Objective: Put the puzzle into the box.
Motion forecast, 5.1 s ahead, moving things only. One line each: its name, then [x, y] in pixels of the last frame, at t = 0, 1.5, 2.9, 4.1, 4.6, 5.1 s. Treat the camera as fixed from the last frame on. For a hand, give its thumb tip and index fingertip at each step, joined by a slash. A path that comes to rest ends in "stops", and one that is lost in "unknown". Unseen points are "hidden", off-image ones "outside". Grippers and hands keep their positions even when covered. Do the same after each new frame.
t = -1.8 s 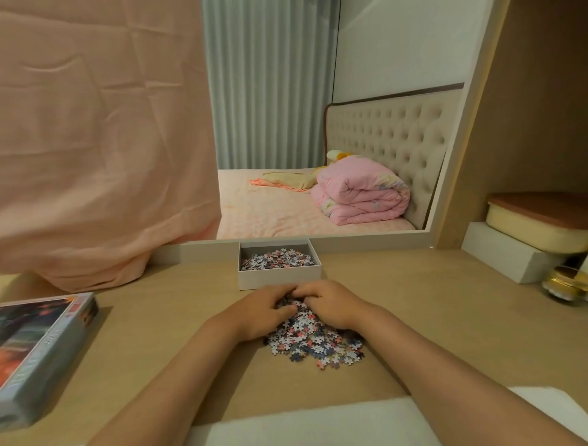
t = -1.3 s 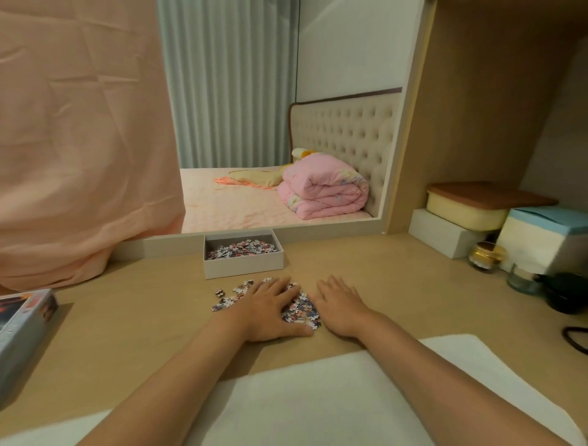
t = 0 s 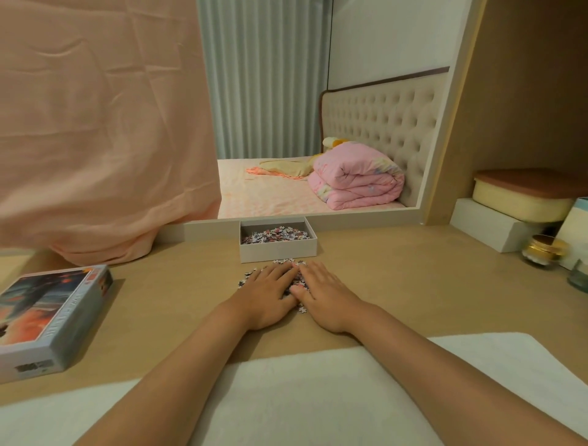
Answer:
loose jigsaw puzzle pieces: [287, 283] [284, 291] [279, 283] [271, 239] [285, 231] [290, 296]
left hand: [298, 290]/[299, 262] [281, 276]/[281, 270] [263, 264]/[264, 258] [266, 251]/[265, 248] [275, 220]/[280, 222] [283, 245]/[282, 231]
right hand: [293, 285]/[301, 260] [285, 281]/[278, 266] [276, 275]/[261, 260] [278, 252]/[277, 242] [291, 224]/[290, 230] [285, 241]/[280, 232]

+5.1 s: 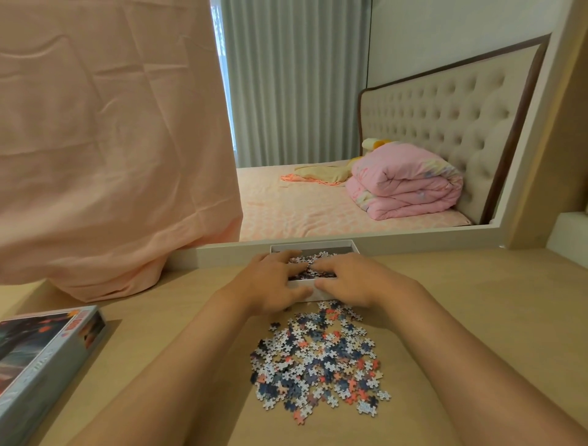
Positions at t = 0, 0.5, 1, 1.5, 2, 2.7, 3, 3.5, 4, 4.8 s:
loose jigsaw puzzle pieces: [319, 360] [319, 360] [316, 361] [302, 339] [299, 302] [312, 263] [319, 350] [319, 350] [321, 344] [316, 344]
left hand: [311, 283]/[311, 260] [293, 283]/[291, 274] [303, 348]/[300, 308] [296, 361]/[296, 313] [296, 309]/[298, 303] [302, 251]/[312, 251] [304, 286]/[306, 280] [303, 290]/[309, 259] [317, 312]/[317, 308] [321, 375]/[323, 307]
right hand: [313, 278]/[308, 263] [305, 276]/[293, 278] [304, 317]/[290, 317] [302, 350]/[299, 313] [306, 311]/[304, 305] [321, 251]/[314, 251] [320, 258]/[315, 257] [308, 265]/[307, 262] [344, 314]/[324, 311] [332, 375]/[327, 316]

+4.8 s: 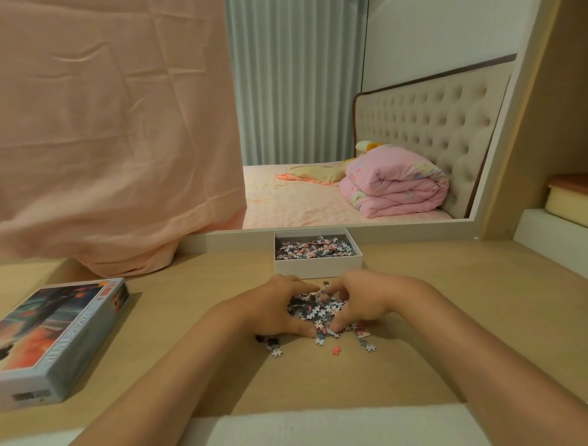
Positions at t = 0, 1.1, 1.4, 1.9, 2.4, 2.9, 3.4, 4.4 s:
loose jigsaw puzzle pieces: [315, 311] [304, 275] [307, 238] [312, 243] [300, 317] [300, 317] [300, 317] [310, 315]
left hand: [320, 332]/[321, 282] [298, 282]/[299, 276] [300, 240]/[301, 235] [303, 241]/[315, 234] [307, 248]/[305, 259] [314, 267]/[311, 244] [299, 264]/[303, 232] [302, 356]/[291, 287]
right hand: [328, 332]/[324, 290] [314, 281]/[314, 275] [316, 240]/[316, 235] [315, 243]/[310, 233] [323, 234]/[316, 228] [313, 256]/[306, 246] [307, 251]/[298, 239] [369, 301]/[359, 305]

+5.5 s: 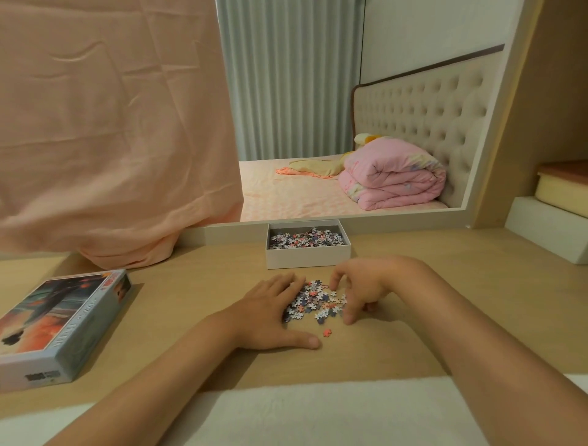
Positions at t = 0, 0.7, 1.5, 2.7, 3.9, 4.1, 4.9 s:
loose jigsaw puzzle pieces: [314, 302] [302, 294] [300, 288] [294, 297] [291, 283] [289, 269] [300, 234]
left hand: [316, 343]/[305, 274] [305, 317]/[300, 269] [294, 283]/[296, 282] [293, 250]/[292, 248] [287, 284]/[287, 278] [289, 275]/[286, 271] [284, 233]/[301, 225]
right hand: [344, 326]/[332, 291] [306, 320]/[304, 275] [307, 287]/[302, 279] [299, 255]/[293, 250] [295, 289]/[291, 280] [297, 277]/[295, 269] [318, 225]/[301, 223]

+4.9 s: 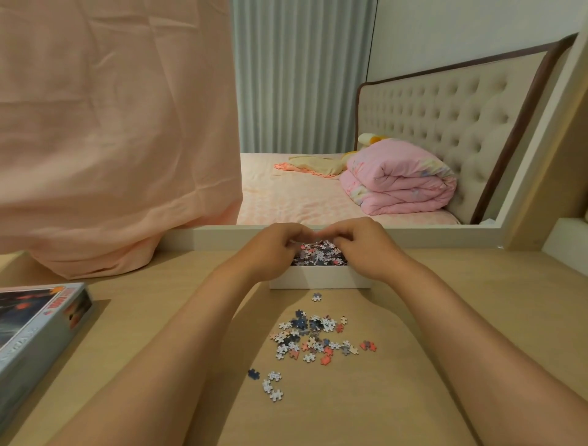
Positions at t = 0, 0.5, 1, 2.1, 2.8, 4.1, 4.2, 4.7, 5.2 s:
loose jigsaw puzzle pieces: [317, 250] [309, 338] [309, 338] [318, 339] [318, 343] [311, 325] [308, 322] [312, 272] [317, 247]
left hand: [294, 245]/[315, 236] [312, 271]/[310, 246] [305, 271]/[305, 260] [302, 326]/[300, 309] [303, 373]/[284, 352] [305, 340]/[305, 320] [304, 332]/[307, 314] [311, 284]/[306, 277] [301, 238]/[311, 233]
right hand: [337, 238]/[316, 234] [313, 262]/[300, 252] [319, 270]/[302, 274] [336, 334]/[333, 312] [340, 344]/[337, 333] [303, 342]/[306, 313] [305, 336]/[307, 312] [316, 294]/[317, 278] [334, 240]/[327, 232]

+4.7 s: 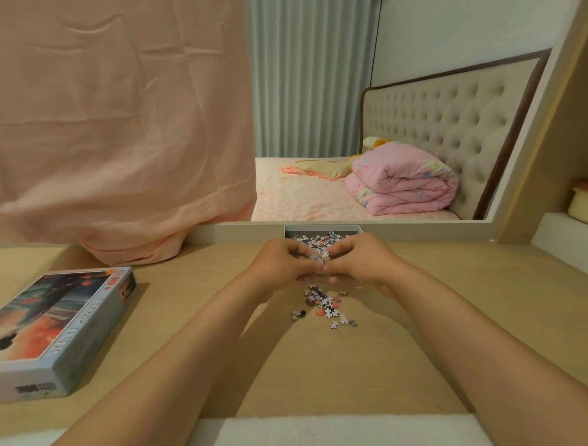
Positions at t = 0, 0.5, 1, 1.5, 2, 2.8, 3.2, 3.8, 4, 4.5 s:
loose jigsaw puzzle pieces: [321, 257] [325, 238] [325, 307] [325, 307] [328, 306] [320, 307] [317, 301] [315, 290] [319, 253] [324, 240]
left hand: [320, 267]/[316, 262] [311, 230]/[319, 227] [325, 260]/[324, 232] [322, 256]/[318, 224] [322, 298]/[325, 280] [310, 310]/[307, 291] [320, 314]/[318, 294] [312, 297]/[312, 288] [319, 262]/[316, 255] [314, 237]/[324, 234]
right hand: [325, 275]/[325, 263] [339, 232]/[333, 226] [329, 244]/[322, 238] [333, 235]/[326, 235] [346, 292]/[333, 286] [329, 318]/[326, 284] [320, 317]/[320, 298] [317, 296]/[321, 287] [319, 261]/[322, 252] [332, 233]/[324, 232]

